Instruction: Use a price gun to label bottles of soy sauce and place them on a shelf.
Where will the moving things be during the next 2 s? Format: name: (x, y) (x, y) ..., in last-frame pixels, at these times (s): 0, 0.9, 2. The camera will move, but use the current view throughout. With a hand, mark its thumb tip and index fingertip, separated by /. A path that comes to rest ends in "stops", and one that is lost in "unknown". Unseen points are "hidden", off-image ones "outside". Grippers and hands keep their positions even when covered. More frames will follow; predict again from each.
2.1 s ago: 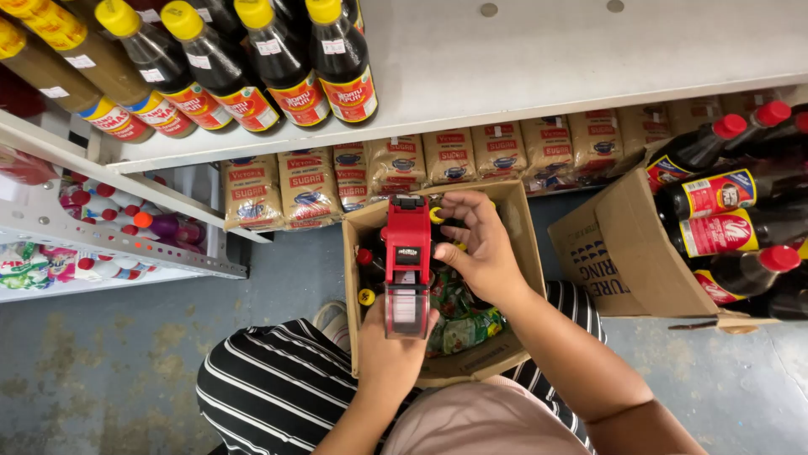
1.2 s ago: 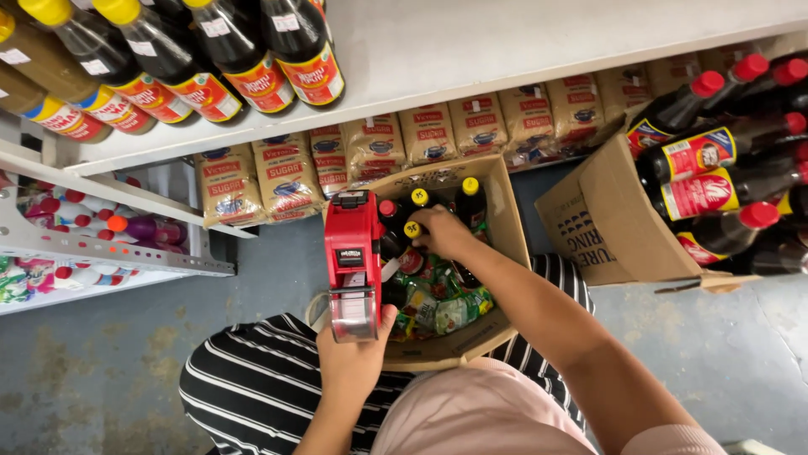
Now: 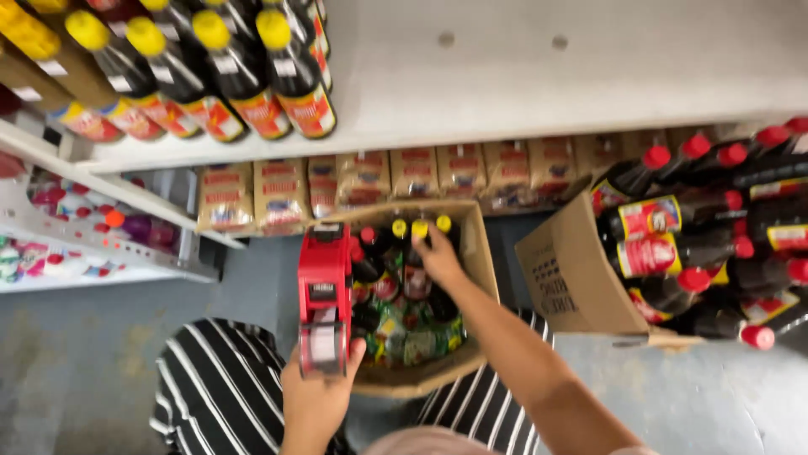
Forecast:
red price gun: (324, 297) (300, 286) (338, 278)
yellow-capped dark sauce bottle: (418, 263) (385, 248) (387, 114)
left hand: (360, 344)/(337, 334) (314, 345)/(302, 344) (315, 291)/(334, 277)
right hand: (414, 237)/(421, 222) (395, 201)/(397, 188) (409, 48)/(411, 29)

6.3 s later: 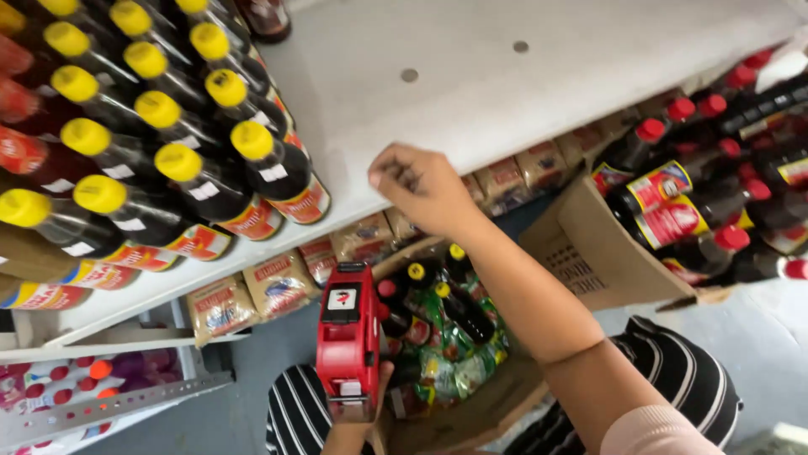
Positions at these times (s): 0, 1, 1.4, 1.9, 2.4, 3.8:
red price gun: (348, 341) (354, 344) (340, 366) (354, 375) (366, 369) (348, 376)
yellow-capped dark sauce bottle: (422, 279) (421, 288) (424, 286) (406, 281) (403, 295) (423, 283)
left hand: (393, 367)/(369, 334) (393, 380)/(369, 347) (390, 400)/(361, 363) (393, 429)/(374, 400) (401, 426)/(383, 408) (385, 433)/(368, 411)
right hand: (380, 172)/(381, 169) (418, 303)/(420, 263) (438, 264)/(416, 250) (424, 246)/(395, 251) (431, 249)/(390, 248) (440, 240)/(418, 242)

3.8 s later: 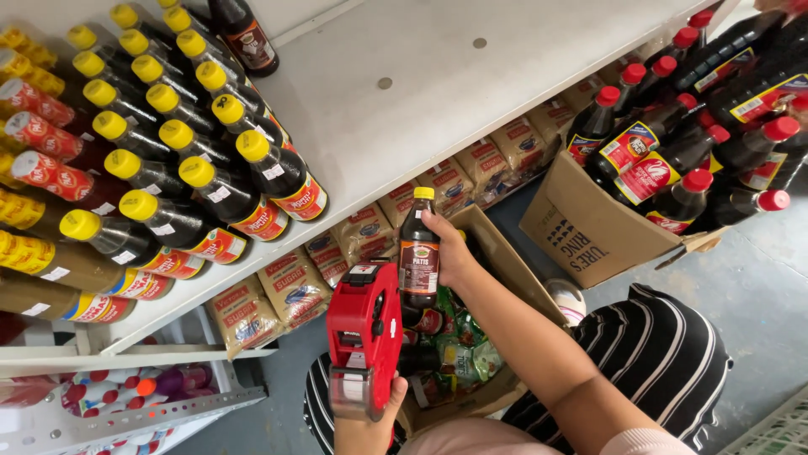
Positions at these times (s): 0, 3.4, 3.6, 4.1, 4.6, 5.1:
yellow-capped dark sauce bottle: (419, 250) (280, 62) stops
yellow-capped dark sauce bottle: (475, 289) (475, 289) (475, 289) (451, 285) (467, 287) (447, 303)
right hand: (428, 211)/(412, 219) (378, 156)/(375, 148) (426, 214)/(420, 211) (441, 304)/(426, 286) (452, 297)/(468, 282) (437, 282)/(438, 275)

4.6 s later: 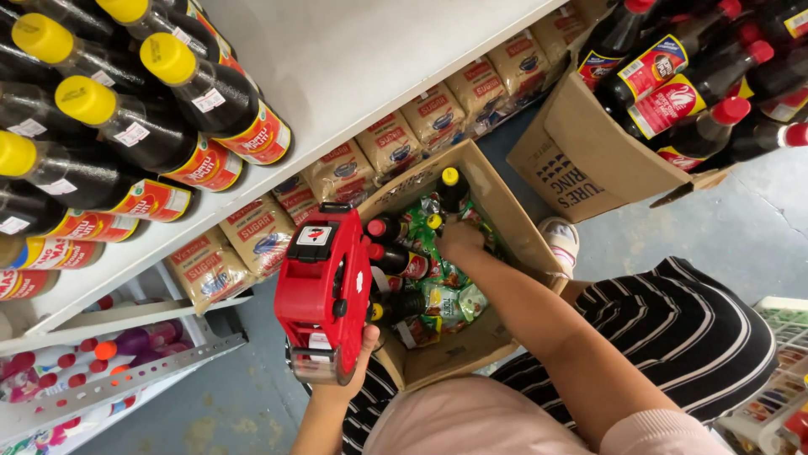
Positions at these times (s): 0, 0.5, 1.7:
red price gun: (324, 293) (309, 305) (381, 292)
yellow-capped dark sauce bottle: (449, 238) (427, 258) (413, 218)
left hand: (376, 332)/(360, 314) (367, 337)/(352, 313) (417, 339)/(400, 331)
right hand: (434, 248)/(452, 231) (416, 234)/(418, 224) (442, 165)/(402, 164)

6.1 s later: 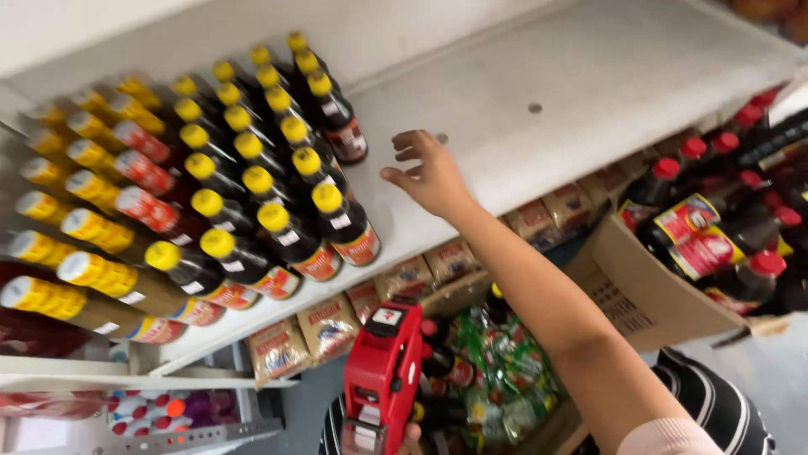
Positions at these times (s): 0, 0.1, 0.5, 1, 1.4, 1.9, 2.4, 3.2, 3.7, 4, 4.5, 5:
red price gun: hidden (387, 390) (406, 379) (415, 379) (415, 374) (425, 380) (440, 387) (440, 357) (436, 329) (434, 311) (429, 277) (393, 217)
yellow-capped dark sauce bottle: (497, 303) (497, 303) (495, 302) (477, 312) (476, 314) (471, 340) (493, 326) (473, 197) (386, 157) (366, 151) (379, 145) (399, 143)
right hand: (383, 176)/(399, 139) (427, 210)/(434, 185) (494, 316)/(502, 302) (473, 317)/(482, 295) (487, 333)/(481, 294) (459, 337)/(445, 319) (486, 333)/(458, 316) (451, 213)/(436, 172) (371, 164)/(365, 123) (378, 189)/(369, 129) (377, 187)/(380, 147) (380, 196)/(374, 147)

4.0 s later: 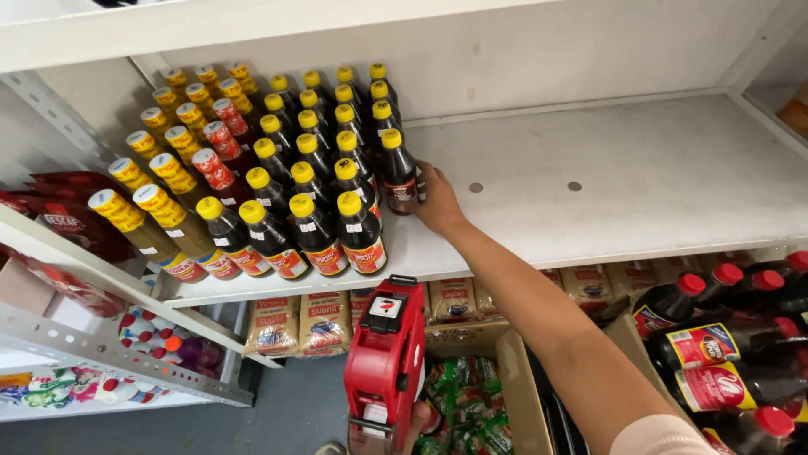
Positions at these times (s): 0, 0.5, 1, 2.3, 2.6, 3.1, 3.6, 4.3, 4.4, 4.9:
red price gun: (403, 330) (409, 297) (398, 234) (370, 290) (366, 314) (354, 325) (352, 330) (366, 342) (381, 347) (380, 353)
yellow-capped dark sauce bottle: (399, 174) (410, 173) (423, 176) (418, 193) (420, 191) (417, 184) (400, 169) (402, 206) (402, 206) hidden
right hand: (402, 211)/(415, 160) (401, 209)/(417, 177) (398, 216)/(410, 175) (402, 217)/(413, 168) (401, 185)/(416, 159) (422, 164)/(415, 157) (418, 152)/(409, 146) (437, 326)/(432, 327) (416, 375)/(419, 380) (364, 424)/(353, 420)

